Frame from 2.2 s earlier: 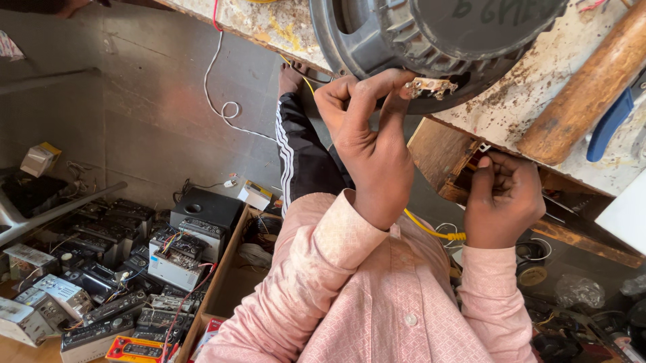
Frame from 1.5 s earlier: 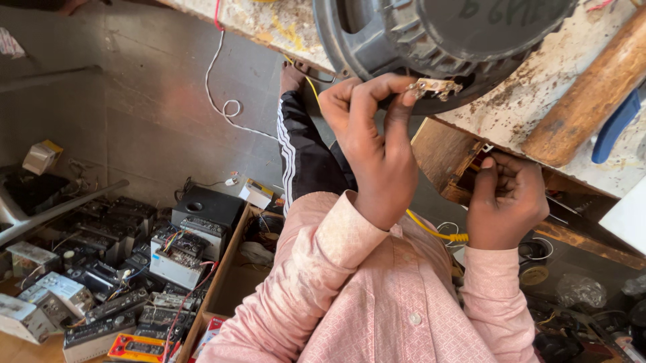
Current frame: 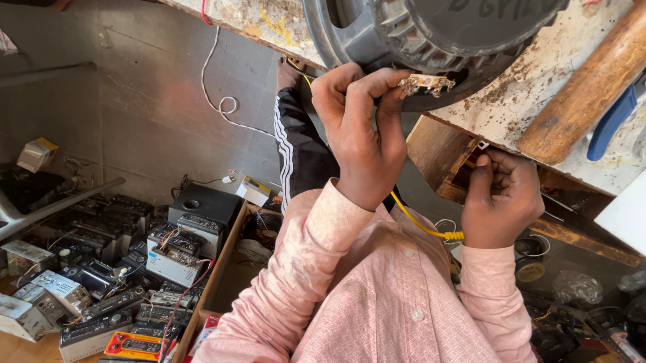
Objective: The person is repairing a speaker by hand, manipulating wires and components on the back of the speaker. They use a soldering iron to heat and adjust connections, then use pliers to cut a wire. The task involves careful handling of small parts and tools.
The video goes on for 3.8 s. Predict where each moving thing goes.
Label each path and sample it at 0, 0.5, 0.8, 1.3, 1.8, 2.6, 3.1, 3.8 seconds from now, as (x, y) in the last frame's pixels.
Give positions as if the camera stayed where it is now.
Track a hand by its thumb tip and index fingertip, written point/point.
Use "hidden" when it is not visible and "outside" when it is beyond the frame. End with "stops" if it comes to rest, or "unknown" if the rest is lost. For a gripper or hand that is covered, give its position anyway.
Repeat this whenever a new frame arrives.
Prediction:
left hand: (393, 87)/(394, 74) (393, 89)/(394, 79) (397, 89)/(395, 79) (398, 93)/(394, 84) (399, 94)/(403, 79) (399, 97)/(399, 86) (403, 93)/(395, 82) (369, 96)/(381, 82)
right hand: (486, 157)/(489, 162) (488, 159)/(490, 163) (479, 157)/(486, 156) (473, 153)/(478, 156) (475, 151)/(479, 155) (473, 150)/(480, 153) (452, 144)/(463, 140) (391, 119)/(387, 90)

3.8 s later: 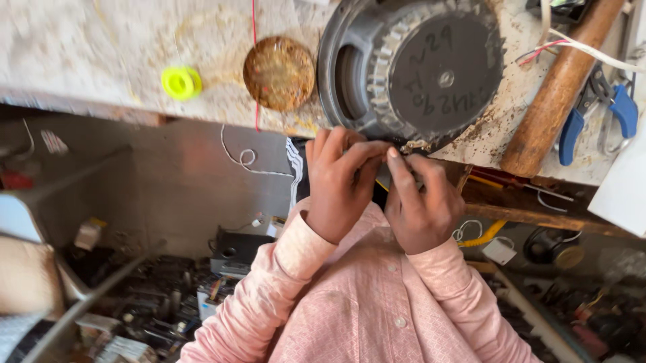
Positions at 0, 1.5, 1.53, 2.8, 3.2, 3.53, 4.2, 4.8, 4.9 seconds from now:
short thin copper lead wire: hidden hidden hidden (390, 157) (395, 157) (393, 158) (387, 142) (387, 136) (385, 135)
left hand: (379, 154)/(387, 145) (376, 154)/(392, 151) (375, 154)/(392, 151) (377, 147)/(384, 152) (382, 147)/(385, 152) (382, 146)/(387, 150) (350, 144)/(343, 100) (363, 114)/(376, 109) (360, 104)/(373, 102)
right hand: (400, 165)/(393, 149) (393, 161)/(397, 161) (392, 160)/(395, 161) (403, 158)/(389, 155) (392, 155)/(401, 157) (390, 160)/(405, 158) (386, 154)/(394, 157) (393, 137)/(399, 142) (389, 133)/(394, 136)

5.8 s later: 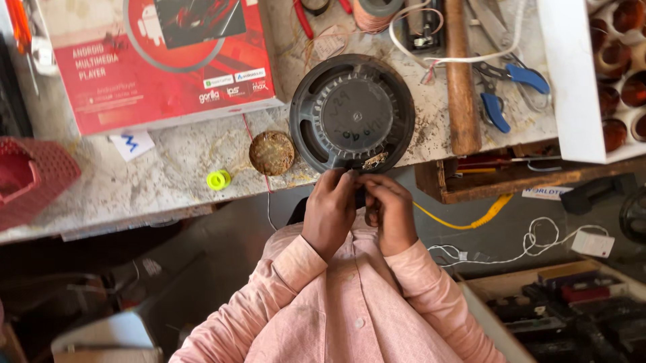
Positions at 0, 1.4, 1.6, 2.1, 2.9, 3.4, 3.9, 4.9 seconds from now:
left hand: (348, 191)/(355, 171) (369, 182)/(355, 175) (361, 185)/(355, 173) (358, 176)/(353, 174) (362, 183)/(357, 175) (364, 183)/(353, 173) (356, 189)/(352, 180) (347, 194)/(347, 188)
right hand: (373, 185)/(362, 182) (392, 160)/(371, 171) (385, 169)/(362, 177) (400, 159)/(378, 157) (392, 159)/(366, 169) (400, 160)/(374, 161) (407, 157)/(378, 161) (407, 162)/(375, 162)

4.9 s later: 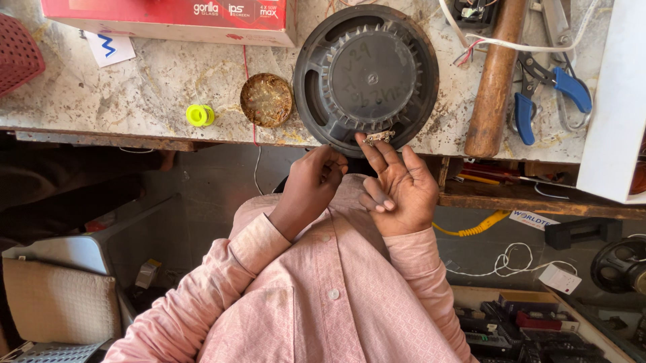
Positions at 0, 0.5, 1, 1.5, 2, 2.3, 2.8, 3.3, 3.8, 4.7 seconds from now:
right hand: (413, 150)/(378, 141) (412, 151)/(378, 138) (410, 155)/(377, 138) (406, 156)/(377, 139) (406, 160)/(377, 141) (407, 161)/(378, 142) (403, 160)/(374, 141) (411, 162)/(376, 142) (404, 161)/(378, 141) (411, 158)/(377, 145)

